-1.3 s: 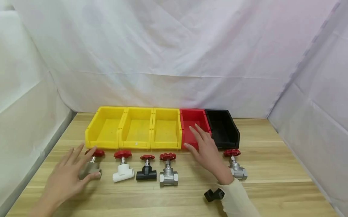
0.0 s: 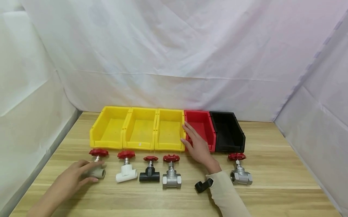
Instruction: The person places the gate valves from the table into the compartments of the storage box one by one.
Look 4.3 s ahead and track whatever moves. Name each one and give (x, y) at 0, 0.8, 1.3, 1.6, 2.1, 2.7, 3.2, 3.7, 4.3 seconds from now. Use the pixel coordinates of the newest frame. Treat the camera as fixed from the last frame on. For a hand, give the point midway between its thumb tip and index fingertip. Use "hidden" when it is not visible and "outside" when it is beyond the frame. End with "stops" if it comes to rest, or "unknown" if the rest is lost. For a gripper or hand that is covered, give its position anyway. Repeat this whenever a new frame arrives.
gray plastic gate valve with red handwheel: (97, 165) (97, 164) (97, 164) (97, 163) (97, 152) (104, 139) (108, 131) (112, 128) (115, 128)
left hand: (99, 173) (99, 176) (99, 176) (99, 174) (99, 164) (106, 149) (110, 140) (115, 135) (116, 134)

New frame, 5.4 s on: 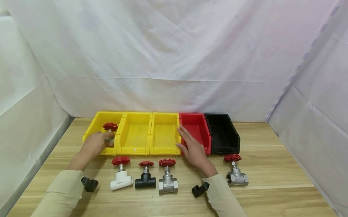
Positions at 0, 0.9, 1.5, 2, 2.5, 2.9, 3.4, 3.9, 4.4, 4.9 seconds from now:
left hand: (112, 141) (111, 142) (106, 143) (108, 152) (117, 167) (125, 182) (128, 185) stops

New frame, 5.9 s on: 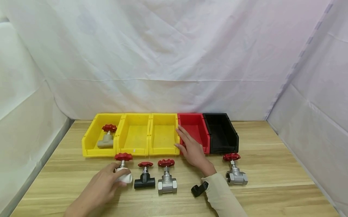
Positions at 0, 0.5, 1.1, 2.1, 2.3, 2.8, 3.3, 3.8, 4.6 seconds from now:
white plastic gate valve with red handwheel: (122, 171) (125, 160) (129, 148) (134, 134) (135, 133) (136, 133) (137, 134) stops
left hand: (128, 180) (130, 170) (134, 157) (139, 142) stops

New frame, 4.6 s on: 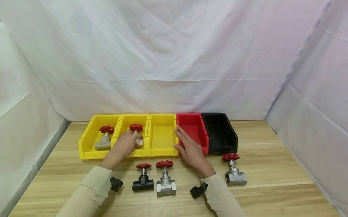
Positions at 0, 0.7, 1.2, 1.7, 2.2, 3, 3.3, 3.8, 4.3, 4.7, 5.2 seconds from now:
black plastic gate valve with red handwheel: (143, 178) (143, 178) (143, 178) (143, 178) (143, 178) (143, 177) (144, 177) (143, 177) (142, 174) (144, 164) (150, 155)
left hand: (138, 142) (139, 142) (134, 146) (134, 161) (143, 178) (150, 188) (149, 188) (149, 188) (148, 182) (149, 172) (156, 163)

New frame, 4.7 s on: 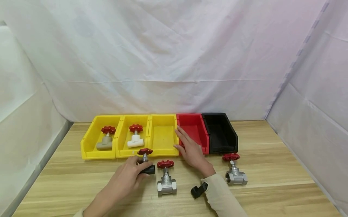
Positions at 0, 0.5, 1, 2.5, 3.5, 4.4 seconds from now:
black plastic gate valve with red handwheel: (145, 163) (151, 155) (160, 147) (165, 137) stops
left hand: (150, 171) (157, 163) (165, 154) (170, 141) stops

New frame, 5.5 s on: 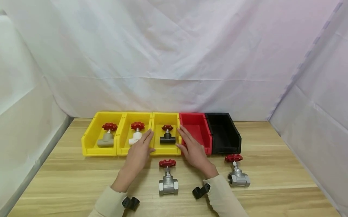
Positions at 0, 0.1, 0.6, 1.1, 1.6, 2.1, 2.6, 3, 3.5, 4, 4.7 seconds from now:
right hand: (177, 138) (177, 138) (178, 138) (180, 140) (173, 158) (161, 182) (160, 186) stops

